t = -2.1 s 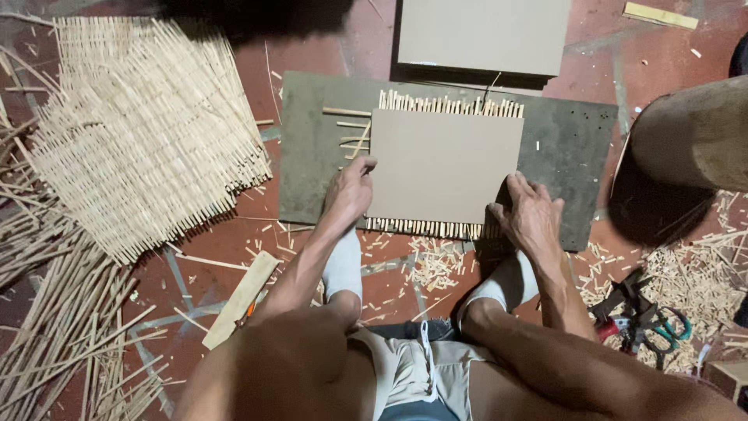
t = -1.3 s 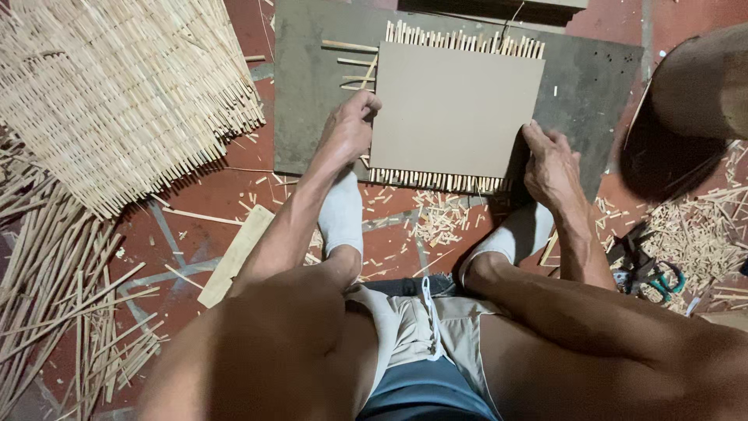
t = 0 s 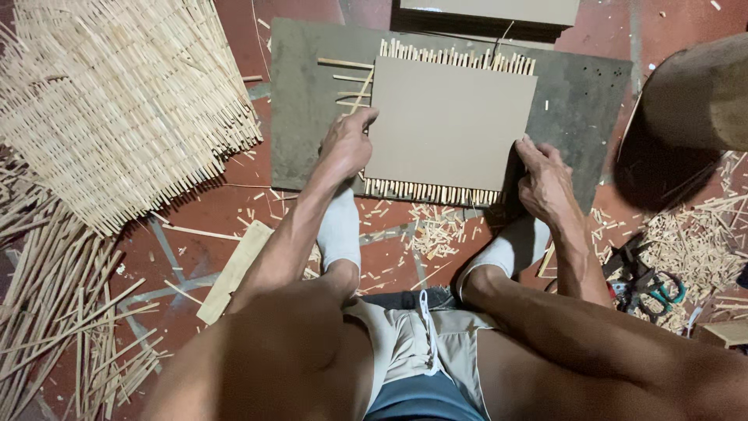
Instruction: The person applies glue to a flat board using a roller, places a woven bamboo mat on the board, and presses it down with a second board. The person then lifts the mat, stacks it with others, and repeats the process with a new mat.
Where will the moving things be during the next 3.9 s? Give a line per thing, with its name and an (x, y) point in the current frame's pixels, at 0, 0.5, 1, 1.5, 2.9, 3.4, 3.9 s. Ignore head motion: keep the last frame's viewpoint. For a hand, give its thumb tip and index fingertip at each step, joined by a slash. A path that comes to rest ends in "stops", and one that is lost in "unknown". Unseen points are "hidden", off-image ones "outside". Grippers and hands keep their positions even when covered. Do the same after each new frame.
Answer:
grey cardboard sheet: (448, 124) (437, 134) (432, 132) (434, 135) (430, 147) (435, 140) (439, 135)
left hand: (357, 136)/(374, 109) (379, 157)/(368, 122) (372, 154)/(363, 123) (382, 177)/(369, 142) (433, 168)/(437, 129) (424, 142)/(417, 94) (440, 140)/(435, 100)
right hand: (532, 179)/(518, 140) (506, 188)/(514, 148) (518, 191)/(508, 147) (491, 184)/(506, 156) (447, 150)/(469, 114) (486, 146)/(510, 118) (498, 138)/(518, 115)

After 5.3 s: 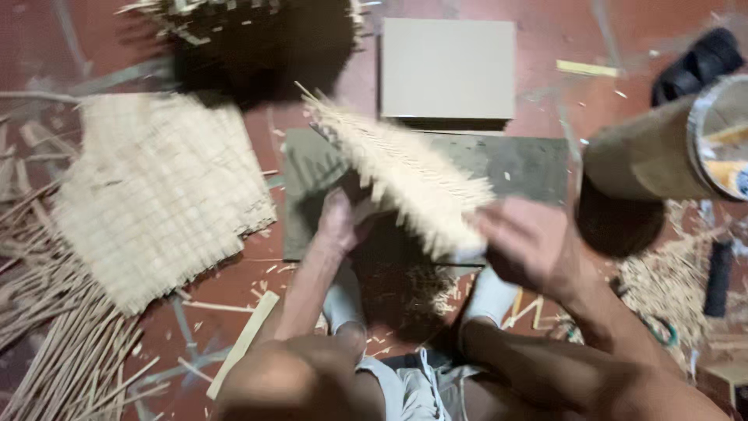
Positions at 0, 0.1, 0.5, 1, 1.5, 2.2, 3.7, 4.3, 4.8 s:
woven bamboo mat: (403, 178) (415, 198) (427, 223) (415, 222) (403, 192) (414, 215) (413, 220) (419, 211) (418, 212)
left hand: (361, 188)/(372, 167) (335, 173)/(361, 167) (346, 206)/(378, 207) (370, 225)/(372, 213) (356, 224)/(350, 212) (378, 277)/(379, 270) (394, 252)/(388, 207) (412, 224)/(410, 187) (410, 221)/(418, 192)
right hand: (482, 235)/(477, 221) (458, 248)/(447, 235) (441, 295)/(433, 283) (430, 298)/(419, 279) (472, 255)/(461, 251) (472, 239)/(473, 238) (410, 235)/(426, 198) (414, 228)/(430, 195) (420, 226)/(438, 192)

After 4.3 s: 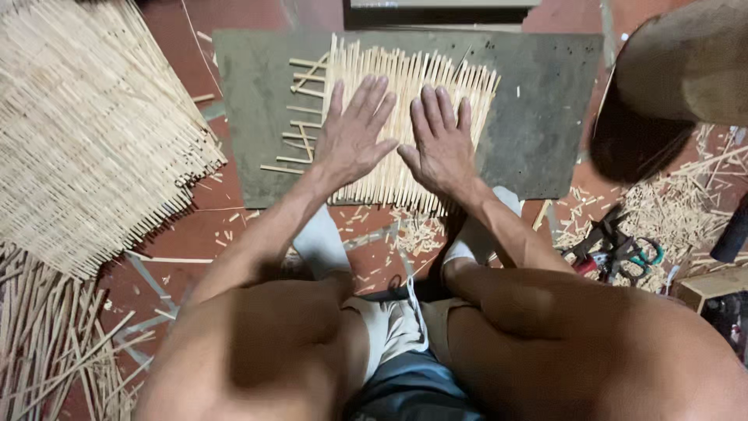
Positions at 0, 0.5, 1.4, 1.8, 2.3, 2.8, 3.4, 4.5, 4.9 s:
woven bamboo mat: (403, 126) (402, 127) (404, 124) (413, 118) outside outside outside outside outside
left hand: (395, 144)/(391, 96) (392, 141)/(401, 103) (401, 159)/(398, 99) (402, 150)/(398, 87) (386, 31)/outside outside outside outside outside
right hand: (397, 149)/(416, 104) (405, 146)/(426, 99) (481, 148)/(478, 143) (476, 145)/(479, 133) (540, 7)/outside outside outside outside outside

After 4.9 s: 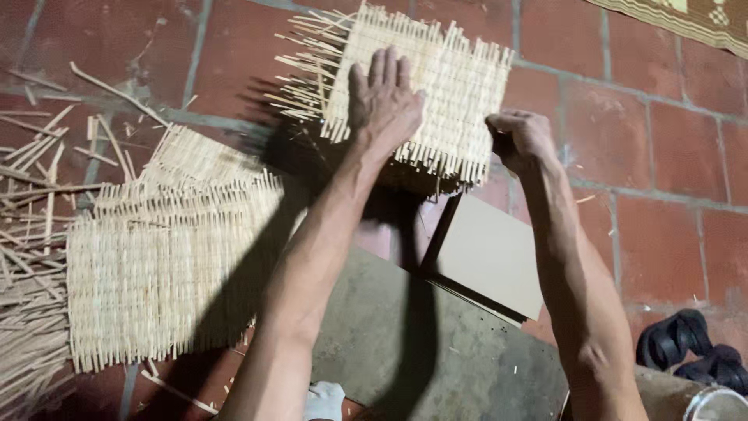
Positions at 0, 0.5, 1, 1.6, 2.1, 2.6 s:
woven bamboo mat: (418, 96) (411, 98) (404, 99) (404, 111) (410, 94) (416, 91)
left hand: (423, 89)/(403, 54) (414, 96)/(395, 60) (408, 99)/(388, 64) (409, 99)/(395, 64) (415, 92)/(407, 59) (418, 74)/(405, 34)
right hand: (493, 115)/(492, 115) (496, 123)/(500, 126) (508, 129)/(521, 121) (420, 95)/(434, 67) (425, 78)/(450, 39) (574, 405)/(564, 382)

